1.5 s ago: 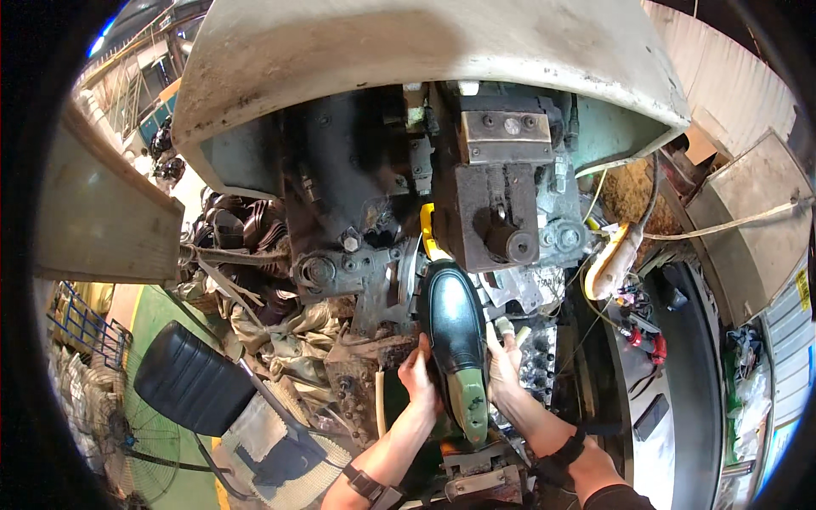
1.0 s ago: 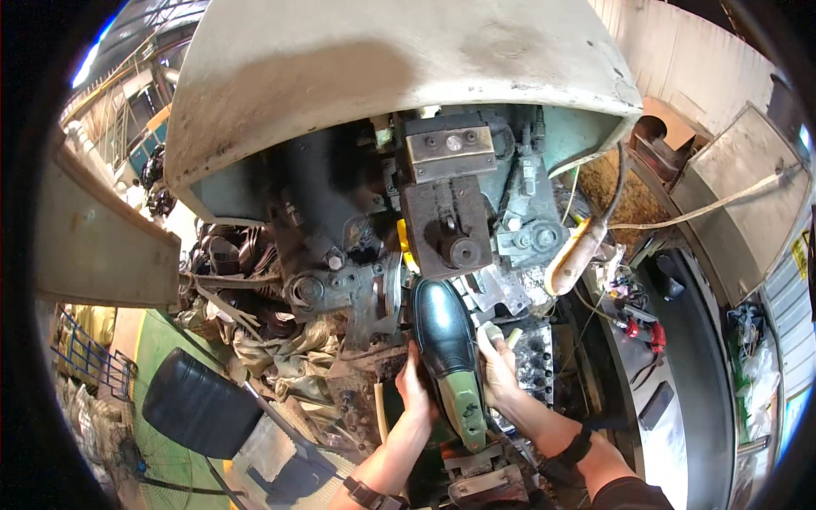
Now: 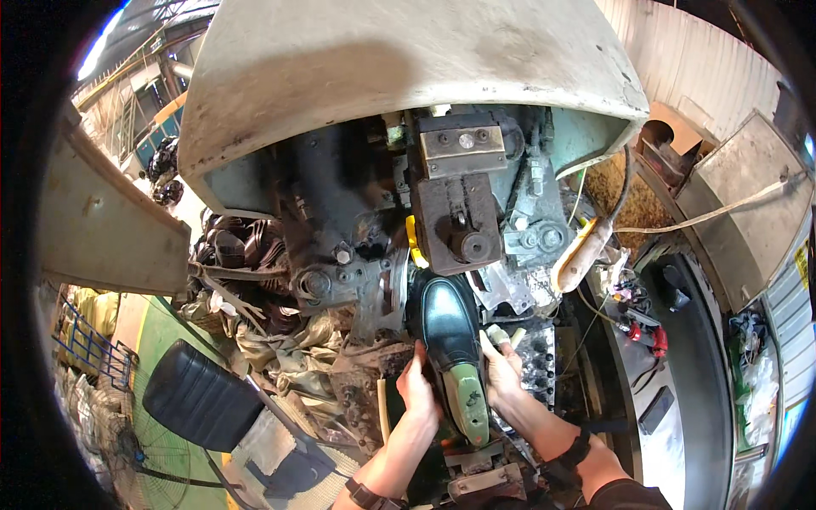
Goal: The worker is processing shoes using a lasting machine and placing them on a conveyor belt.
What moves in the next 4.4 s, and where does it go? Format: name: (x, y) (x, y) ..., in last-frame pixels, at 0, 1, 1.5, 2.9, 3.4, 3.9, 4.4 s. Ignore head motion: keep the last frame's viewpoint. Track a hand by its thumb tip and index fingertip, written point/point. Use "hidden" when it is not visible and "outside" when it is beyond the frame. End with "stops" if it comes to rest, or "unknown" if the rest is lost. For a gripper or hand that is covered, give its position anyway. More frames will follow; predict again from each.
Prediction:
left hand: (417, 346)/(435, 349) (400, 364)/(410, 365) (324, 441)/(331, 441) (467, 372)/(444, 350) (633, 417)/(638, 393) (674, 438)/(680, 420) (685, 465)/(689, 454)
right hand: (480, 335)/(490, 327) (501, 344)/(504, 336) (584, 401)/(583, 390) (636, 503)/(653, 492) outside stops

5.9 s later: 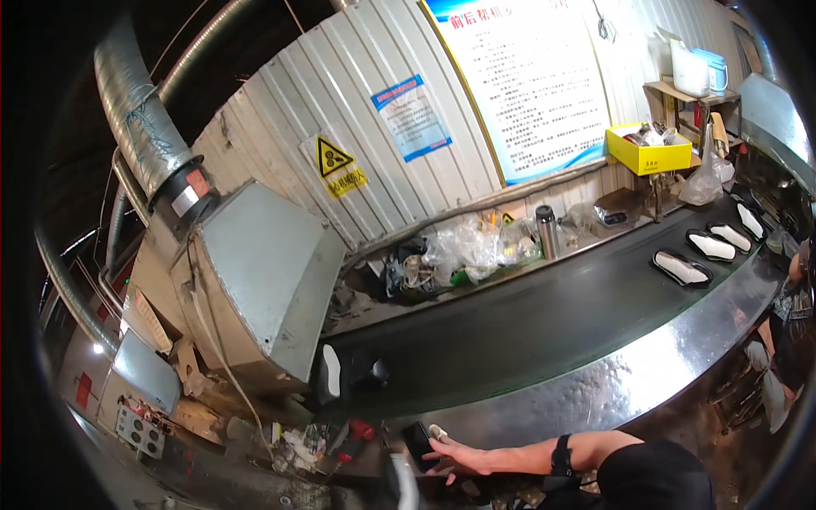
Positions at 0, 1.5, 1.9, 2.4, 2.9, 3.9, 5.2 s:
black leather shoe on green last: (403, 481) (629, 279) stops
black leather shoe upper: (370, 372) (370, 372) (381, 355) (477, 383) (507, 388) (528, 406) (506, 432)
green shoe last with white insole: (330, 371) (330, 371) (330, 371) (330, 371) (361, 368) (467, 412) (527, 442)
left hand: outside (408, 435)/(408, 435) (395, 383)/(379, 365) (358, 387)/(336, 380) (370, 402)/(351, 388) (495, 404)/(505, 407) (501, 412)/(485, 418)
right hand: (437, 451)/(435, 444) (532, 448)/(523, 435) (526, 408)/(533, 390) (524, 404)/(532, 396) (536, 413)/(550, 401) (582, 428)/(582, 417) (545, 485)/(557, 443)

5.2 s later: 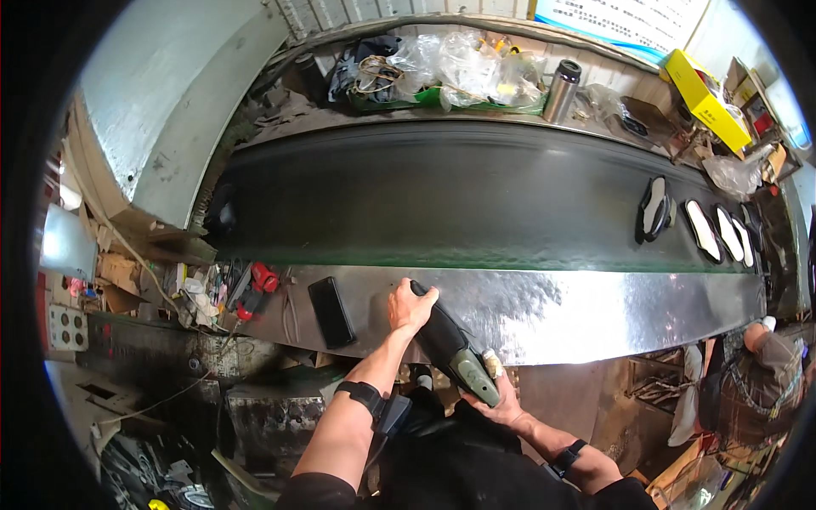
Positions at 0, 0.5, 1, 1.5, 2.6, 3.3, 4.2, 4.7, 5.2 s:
black leather shoe upper: (441, 334) (373, 402) outside outside (208, 505) stops
green shoe last with white insole: (472, 375) (402, 470) outside outside outside outside stops
left hand: (435, 291)/(413, 290) (346, 343)/(337, 348) outside/(202, 509) outside outside/(234, 505) outside/(224, 503) outside/(228, 503) outside/(227, 503) outside
right hand: (466, 399)/(491, 353) (407, 368)/(408, 351) (239, 499)/(249, 501) (213, 499)/(212, 491) (212, 487)/(210, 469) (210, 485)/(213, 477) (213, 487)/(211, 472) (210, 486)/(214, 469) (217, 473)/(211, 443)

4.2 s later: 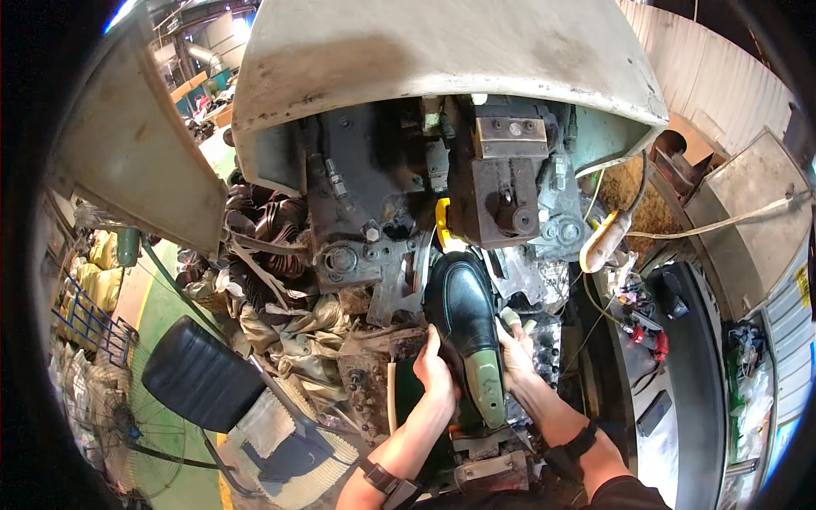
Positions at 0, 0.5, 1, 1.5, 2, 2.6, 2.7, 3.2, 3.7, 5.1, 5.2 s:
black leather shoe upper: (462, 309) (464, 313) (464, 310) (464, 310) (464, 320) (471, 323) (471, 324) (480, 326) (496, 330) (459, 366) (463, 396)
green shoe last with white insole: (485, 385) (486, 388) (494, 387) (494, 387) (502, 378) (508, 382) (508, 382) (518, 384) (529, 380) (501, 388) (510, 424)
left hand: (431, 326)/(446, 331) (428, 326)/(443, 328) (431, 340)/(434, 336) (501, 370)/(455, 334) (490, 374)/(452, 334) (491, 374)/(451, 338) (489, 375)/(450, 338) (485, 377)/(459, 336) (488, 369)/(475, 333) (430, 375)/(420, 354) (419, 366)/(396, 336)
right hand: (493, 323)/(500, 315) (494, 319)/(503, 318) (544, 347)/(554, 327) (518, 387)/(527, 370) (520, 383)/(523, 368) (520, 384)/(526, 381) (522, 383)/(527, 381) (522, 384)/(525, 378) (525, 385)/(527, 378) (492, 399)/(514, 341) (505, 439)/(520, 376)

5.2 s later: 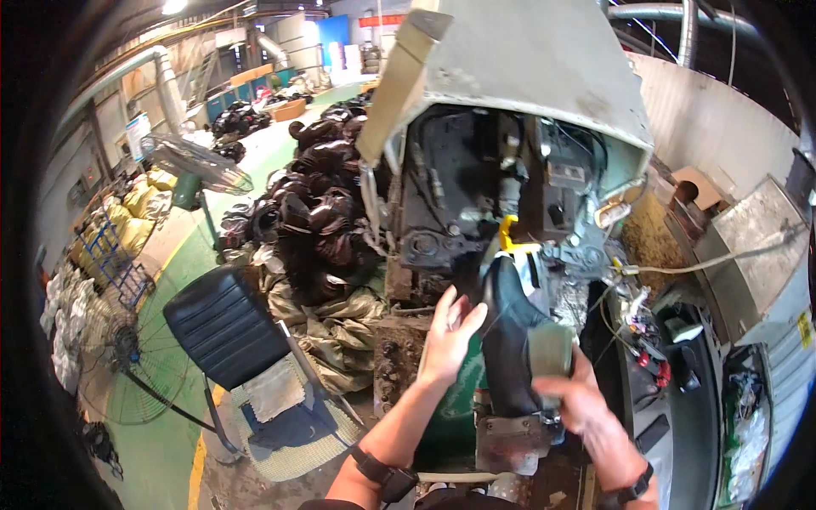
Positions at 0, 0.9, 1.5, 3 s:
black leather shoe upper: (510, 338) (648, 470) outside hidden
green shoe last with white insole: (549, 353) (659, 493) outside hidden
black leather shoe upper: (686, 370) (686, 370) (686, 370) (663, 503)
green shoe last with white insole: (686, 331) (686, 331) (686, 331) (692, 418)
left hand: (478, 310)/(460, 290) (657, 431)/(648, 427) (641, 430)/(644, 410) (676, 421)/(692, 419)
right hand: (537, 385)/(553, 341) (649, 504)/(651, 502) unknown

